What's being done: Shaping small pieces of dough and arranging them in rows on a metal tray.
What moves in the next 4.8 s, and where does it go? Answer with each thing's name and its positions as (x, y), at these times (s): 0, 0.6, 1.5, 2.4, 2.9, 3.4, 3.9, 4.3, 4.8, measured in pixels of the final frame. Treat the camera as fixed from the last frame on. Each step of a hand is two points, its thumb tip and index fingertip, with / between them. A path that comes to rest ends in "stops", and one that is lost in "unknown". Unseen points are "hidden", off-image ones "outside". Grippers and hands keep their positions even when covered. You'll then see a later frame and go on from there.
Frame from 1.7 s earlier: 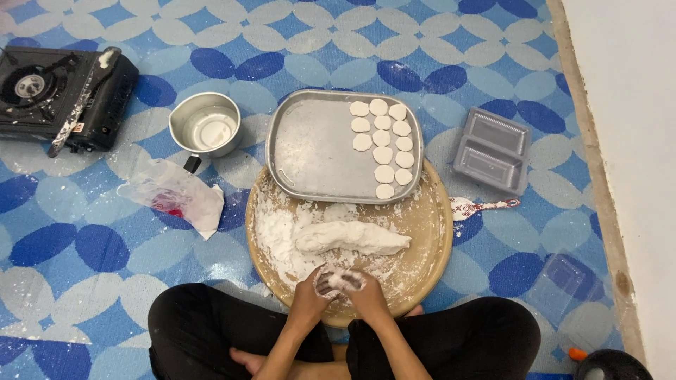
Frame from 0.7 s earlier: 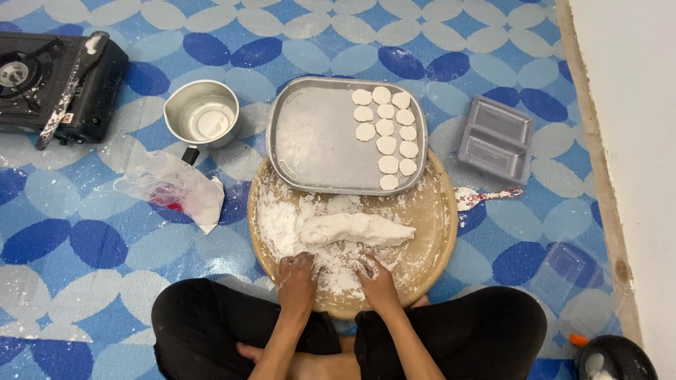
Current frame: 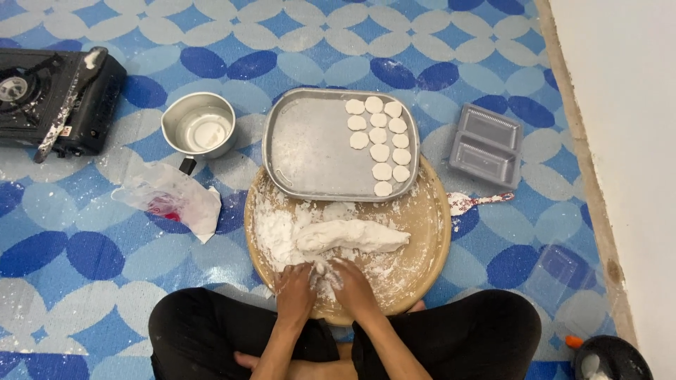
left hand: (310, 287)/(311, 266) (308, 278)/(304, 260) (317, 279)/(311, 255) (345, 111)/(344, 101) (348, 100)/(347, 91) (354, 103)/(338, 94) (351, 94)/(345, 86) (350, 100)/(345, 92) (351, 112)/(343, 103)
right hand: (334, 284)/(330, 263) (353, 280)/(338, 257) (326, 272)/(320, 261) (369, 101)/(369, 94) (364, 94)/(363, 85) (364, 95)/(362, 90) (364, 88)/(361, 90) (369, 89)/(363, 88) (369, 110)/(366, 110)

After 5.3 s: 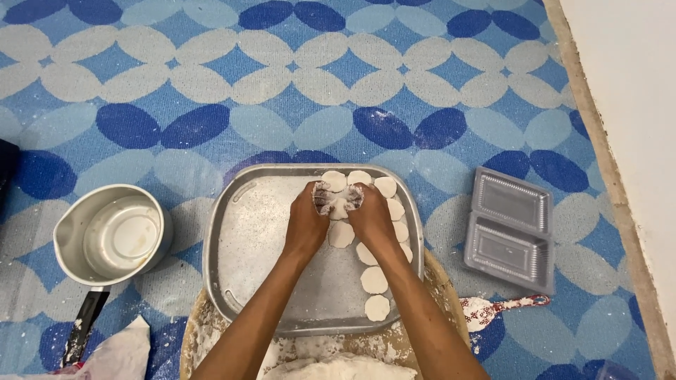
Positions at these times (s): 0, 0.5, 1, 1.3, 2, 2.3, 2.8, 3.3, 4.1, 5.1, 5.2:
left hand: (334, 209)/(329, 189) (327, 204)/(327, 195) (329, 223)/(321, 203) (332, 248)/(333, 223) (331, 219)/(335, 203) (329, 225)/(332, 216) (325, 238)/(331, 217) outside outside outside outside
right hand: (349, 202)/(345, 199) (354, 197)/(347, 193) (360, 217)/(353, 213) (355, 237)/(351, 223) (351, 219)/(345, 208) (361, 214)/(356, 204) (389, 337)/(394, 309) outside outside outside outside

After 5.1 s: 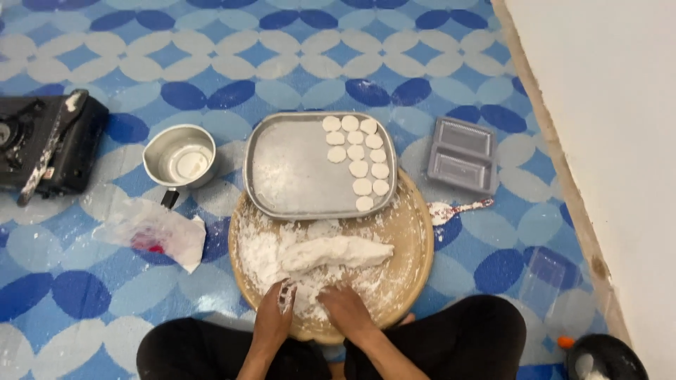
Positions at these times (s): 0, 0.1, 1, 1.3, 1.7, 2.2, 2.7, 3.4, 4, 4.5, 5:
small hand-shaped dough piece: hidden hidden (314, 298) (310, 289) (303, 288) (295, 287) (330, 298) (328, 295) (330, 291) stops
left hand: (295, 294)/(291, 284) (302, 297)/(296, 282) (308, 301)/(303, 287) (297, 288)/(290, 276) (272, 281)/(269, 275) (282, 284)/(280, 275) (330, 306)/(328, 287) (320, 289)/(317, 286) (333, 304)/(324, 286) (333, 312)/(325, 284) (328, 301)/(322, 282)
right hand: (336, 308)/(320, 300) (334, 312)/(321, 292) (325, 312)/(323, 289) (334, 306)/(318, 283) (292, 303)/(287, 291) (296, 296)/(302, 282) (339, 303)/(340, 288) (337, 306)/(338, 279) (339, 296)/(340, 289) (342, 293)/(345, 285) (342, 291)/(334, 297)

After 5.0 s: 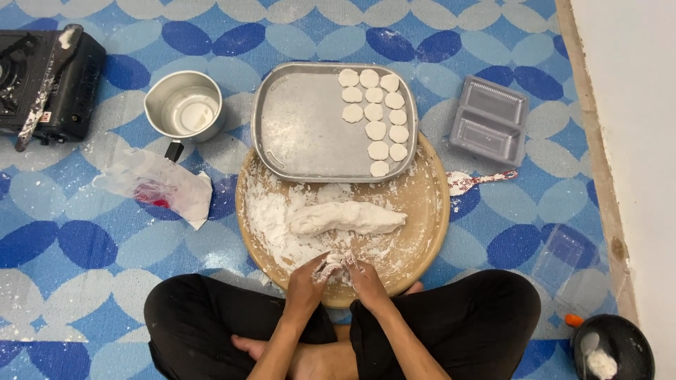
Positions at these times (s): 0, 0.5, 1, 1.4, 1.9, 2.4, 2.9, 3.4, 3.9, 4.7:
small hand-shaped dough piece: (336, 261) (335, 267) (335, 260) (337, 247) (346, 234) (340, 216) (339, 223) (343, 229) stops
left hand: (334, 274)/(328, 254) (330, 263)/(330, 265) (329, 269)/(319, 257) (323, 245)/(322, 238) (339, 236)/(331, 236) (336, 216)/(330, 218) (341, 236)/(333, 219) (345, 245)/(339, 230) (345, 245)/(333, 216) (340, 237)/(328, 227)
right hand: (348, 264)/(339, 270) (336, 275)/(334, 252) (337, 275)/(348, 244) (341, 261)/(345, 234) (353, 243)/(358, 230) (350, 228)/(354, 220) (352, 249)/(356, 223) (351, 243)/(361, 230) stops

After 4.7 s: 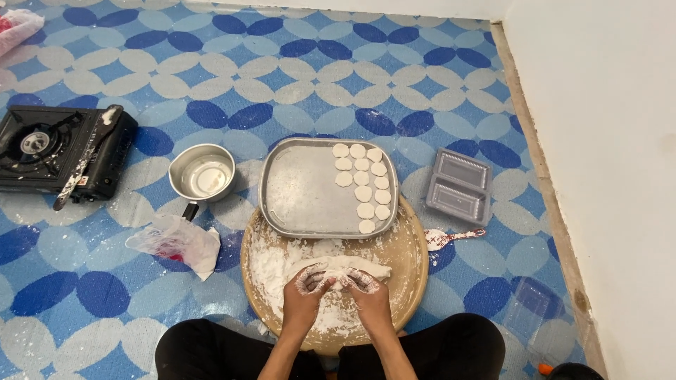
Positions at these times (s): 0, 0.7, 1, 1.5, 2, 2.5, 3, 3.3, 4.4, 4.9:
small hand-shaped dough piece: (337, 277) (341, 279) (340, 273) (341, 273) (341, 273) (337, 267) (341, 266) stops
left hand: (336, 283)/(326, 272) (341, 277)/(333, 276) (340, 283)/(328, 273) (345, 289)/(329, 253) (346, 289)/(332, 259) (334, 277)/(328, 265) (343, 279)/(335, 265) (344, 281)/(332, 263) (347, 273)/(339, 261) (343, 271)/(330, 254)
right hand: (347, 289)/(353, 279) (350, 285)/(351, 276) (352, 286)/(354, 274) (350, 282)/(355, 271) (346, 276)/(355, 270) (351, 282)/(354, 267) (356, 276)/(361, 274) (356, 280)/(356, 265) (359, 272)/(365, 262) (357, 275)/(364, 267)

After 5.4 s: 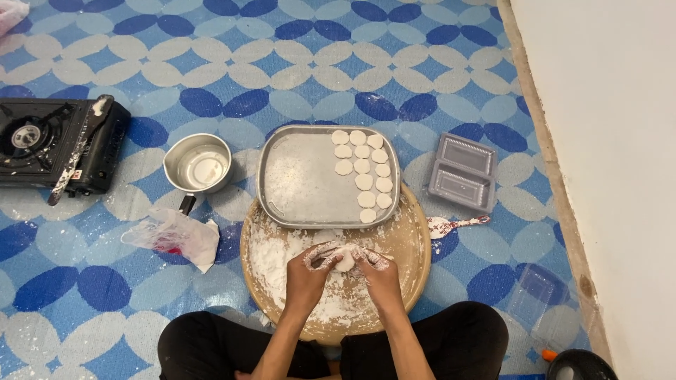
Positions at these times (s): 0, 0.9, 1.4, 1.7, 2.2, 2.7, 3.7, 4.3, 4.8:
left hand: (341, 262)/(333, 250) (338, 250)/(340, 255) (328, 253)/(336, 251) (335, 257)/(323, 264) (310, 248)/(335, 249) (307, 249)/(332, 254) (297, 244)/(326, 237) (297, 245)/(341, 248) (295, 251)/(339, 250)
right hand: (355, 260)/(373, 261) (351, 270)/(358, 243) (348, 264)/(369, 252) (345, 267)/(349, 248) (344, 266)/(354, 241) (344, 268)/(351, 247) (342, 272)/(359, 239) (335, 273)/(357, 233) (345, 265)/(365, 234)

